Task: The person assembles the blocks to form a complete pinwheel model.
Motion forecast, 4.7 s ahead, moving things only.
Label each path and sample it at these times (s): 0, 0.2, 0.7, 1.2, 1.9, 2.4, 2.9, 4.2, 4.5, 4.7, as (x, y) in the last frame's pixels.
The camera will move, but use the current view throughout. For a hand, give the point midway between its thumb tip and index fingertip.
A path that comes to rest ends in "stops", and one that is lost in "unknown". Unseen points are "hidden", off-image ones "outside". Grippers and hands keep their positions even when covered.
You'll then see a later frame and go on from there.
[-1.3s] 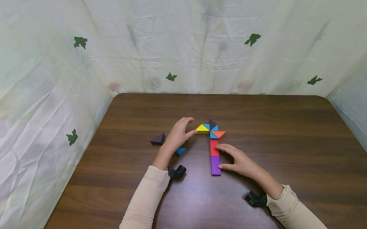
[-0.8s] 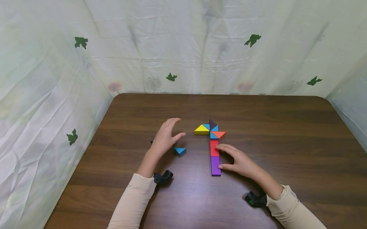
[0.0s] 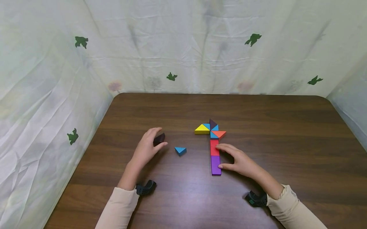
small blue triangular block: (181, 151) (181, 151) (181, 151) (181, 151) (192, 138) (201, 136) (203, 138) (205, 133) stops
left hand: (159, 136) (161, 139) (173, 149) (177, 151) (188, 140) (197, 138) (198, 138) (199, 133) stops

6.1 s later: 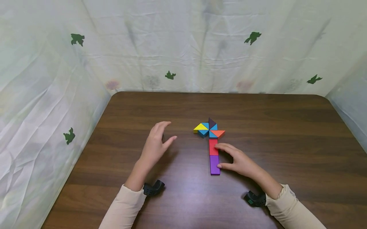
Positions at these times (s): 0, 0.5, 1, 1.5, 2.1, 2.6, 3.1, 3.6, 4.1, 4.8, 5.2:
dark purple triangular block: (157, 138) (157, 138) (158, 138) (159, 136) (172, 135) (185, 135) (197, 135) (202, 135) (204, 135) (206, 136) (206, 137)
left hand: (168, 130) (157, 134) (154, 139) (156, 138) (169, 137) (182, 136) (193, 136) (198, 136) (199, 136) (201, 138) (201, 139)

